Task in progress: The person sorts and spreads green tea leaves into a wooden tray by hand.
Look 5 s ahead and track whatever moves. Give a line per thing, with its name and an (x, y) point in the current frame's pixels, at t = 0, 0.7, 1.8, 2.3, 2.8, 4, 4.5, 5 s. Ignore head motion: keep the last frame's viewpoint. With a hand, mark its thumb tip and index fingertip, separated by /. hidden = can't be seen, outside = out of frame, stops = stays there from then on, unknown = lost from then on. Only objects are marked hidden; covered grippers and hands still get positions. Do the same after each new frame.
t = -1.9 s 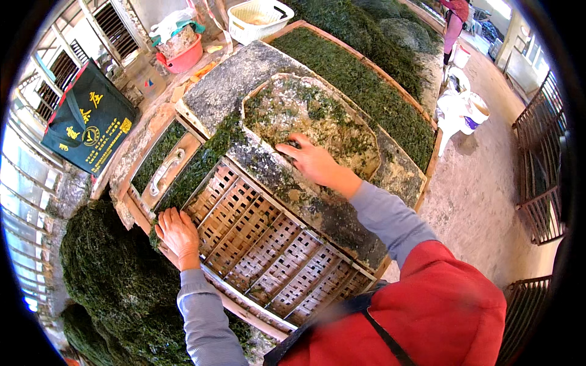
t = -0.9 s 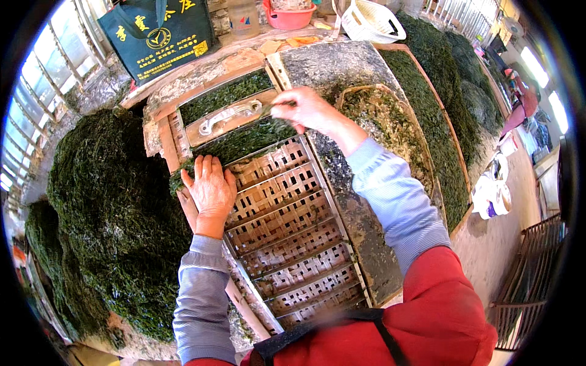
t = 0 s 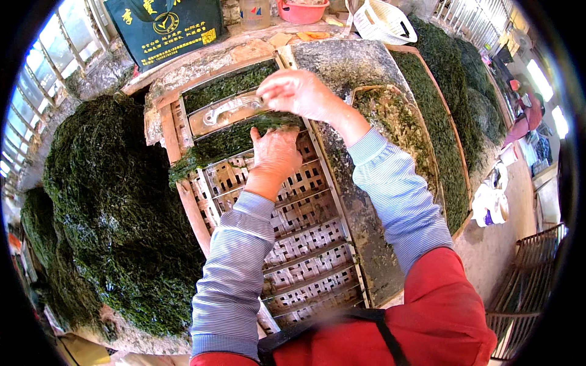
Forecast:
strip of green tea leaves: (236, 140) (236, 138) (254, 127) (252, 129) (222, 145) (232, 137) stops
small tuft of green tea leaves: hidden hidden hidden hidden hidden hidden (164, 219) (107, 172)
left hand: (290, 152)/(293, 130) (290, 142)/(291, 123) (258, 156)/(255, 132) (234, 161)/(229, 144) (162, 190)/(161, 176) (198, 231)/(196, 221) (154, 219)/(151, 208) (82, 153)/(78, 142)
right hand: (275, 103)/(267, 95) (308, 102)/(304, 100) (393, 206)/(409, 178) (374, 128)/(373, 122) (234, 138)/(227, 124) (253, 147)/(253, 133) stops

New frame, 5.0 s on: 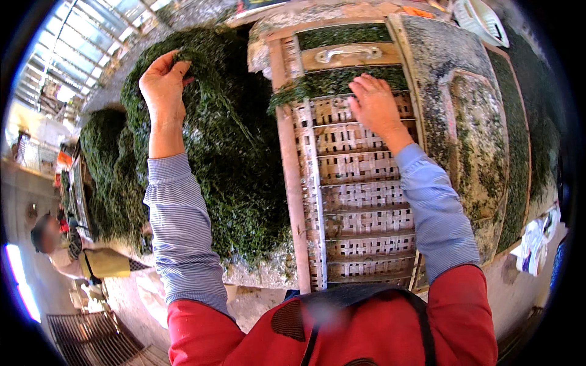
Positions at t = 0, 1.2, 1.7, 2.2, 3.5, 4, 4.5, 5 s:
strip of green tea leaves: (334, 82) (353, 79) (372, 81) (359, 78) (351, 78) (376, 77) (336, 83) (347, 81)
left hand: (185, 60)/(182, 51) (287, 99)/(289, 86) (360, 69)/(366, 59) (308, 88)/(309, 80) (373, 43)/(371, 40) (293, 75)/(301, 66) (252, 133)/(253, 135) (313, 96)/(330, 90)
right hand: (353, 98)/(353, 84) (332, 104)/(317, 90) (320, 101)/(316, 101) (337, 104)/(333, 104) (353, 92)/(356, 87) (339, 86)/(337, 85) (360, 80)/(362, 80) (374, 78)/(368, 66)

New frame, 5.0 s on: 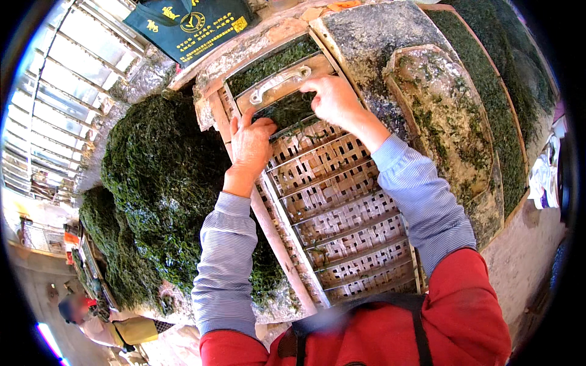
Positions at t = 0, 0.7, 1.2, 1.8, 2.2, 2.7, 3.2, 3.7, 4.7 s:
strip of green tea leaves: (291, 110) (295, 109) (307, 95) (296, 109) (304, 96) (301, 103) (301, 103) (301, 103) (287, 108)
left hand: (261, 139)/(275, 127) (262, 133)/(275, 117) (264, 145)/(272, 129) (273, 137)/(278, 115) (279, 138)/(283, 116) (266, 139)/(274, 113) (264, 143)/(268, 127) (274, 141)/(276, 125) (271, 141)/(273, 122)
right hand: (314, 98)/(304, 88) (316, 98)/(312, 96) (289, 124)/(280, 123) (320, 101)/(299, 99) (291, 130)/(294, 116) (426, 135)/(433, 125) (453, 156)/(455, 152) (441, 155)/(441, 144) (298, 125)/(309, 109)

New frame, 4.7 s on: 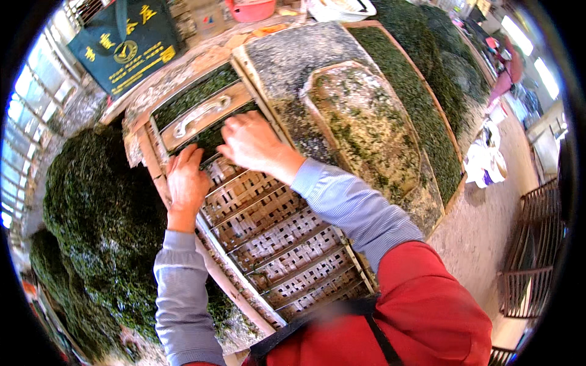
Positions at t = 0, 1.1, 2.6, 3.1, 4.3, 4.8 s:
strip of green tea leaves: (213, 136) (226, 133) hidden hidden hidden hidden
bundle of green tea leaves: hidden hidden hidden (180, 298) (147, 275) (133, 306)
left hand: (199, 170)/(200, 152) (201, 171)/(210, 148) (171, 278)/(158, 271) (192, 324)/(188, 319) (96, 281)/(100, 290) (91, 271)/(93, 264)
right hand: (224, 153)/(235, 135) (240, 105)/(234, 100) (230, 120)/(212, 110) (190, 284)/(176, 278) (204, 286)/(200, 277) (145, 308)/(133, 304)

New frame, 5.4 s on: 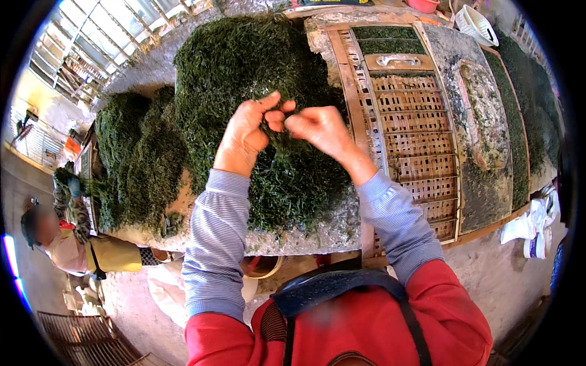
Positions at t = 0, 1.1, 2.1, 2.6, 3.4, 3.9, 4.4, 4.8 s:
bundle of green tea leaves: (284, 133) (250, 106) (362, 120) (445, 82) (397, 83) (382, 88) stops
left hand: (276, 93)/(280, 99) (211, 52)/(214, 61) (367, 88)/(362, 87) (435, 98)/(433, 94) (386, 90)/(381, 87) (316, 99)/(318, 91) (339, 159)/(340, 151) (313, 114)/(312, 105)
right hand: (288, 124)/(295, 131) (280, 153)/(281, 152) (383, 172)/(360, 179) (464, 62)/(462, 68) (410, 74)/(407, 78) stops

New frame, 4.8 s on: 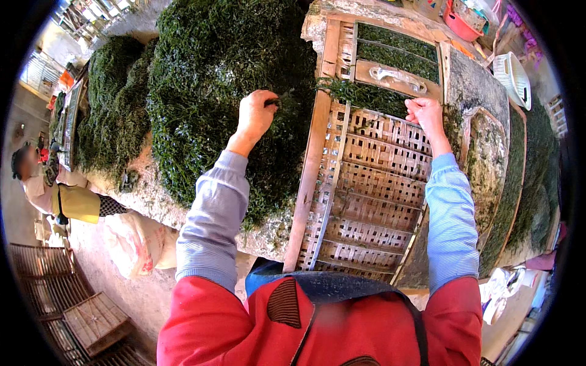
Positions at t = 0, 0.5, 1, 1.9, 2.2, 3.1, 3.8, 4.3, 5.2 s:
bundle of green tea leaves: (371, 97) (367, 96) (366, 99) (386, 102) (402, 105) (381, 103) (385, 100) (382, 102) (397, 104)
small tuft of green tea leaves: hidden (284, 159) (243, 62) hidden hidden hidden hidden hidden hidden
left hand: (276, 110)/(277, 101) (279, 161)/(283, 151) (228, 40)/(223, 32) (359, 110)/(366, 104) (384, 114)/(397, 108) (400, 128)/(418, 112) (403, 115)/(415, 111) (420, 122)/(423, 121) (327, 106)/(338, 78)
right hand: (406, 101)/(407, 104) (405, 99)/(405, 102) (400, 101)/(401, 104) (413, 121)/(409, 118) (433, 126)/(425, 118) (444, 120)/(447, 107) (446, 108)/(445, 100) (467, 148)/(468, 139) (369, 110)/(368, 95)

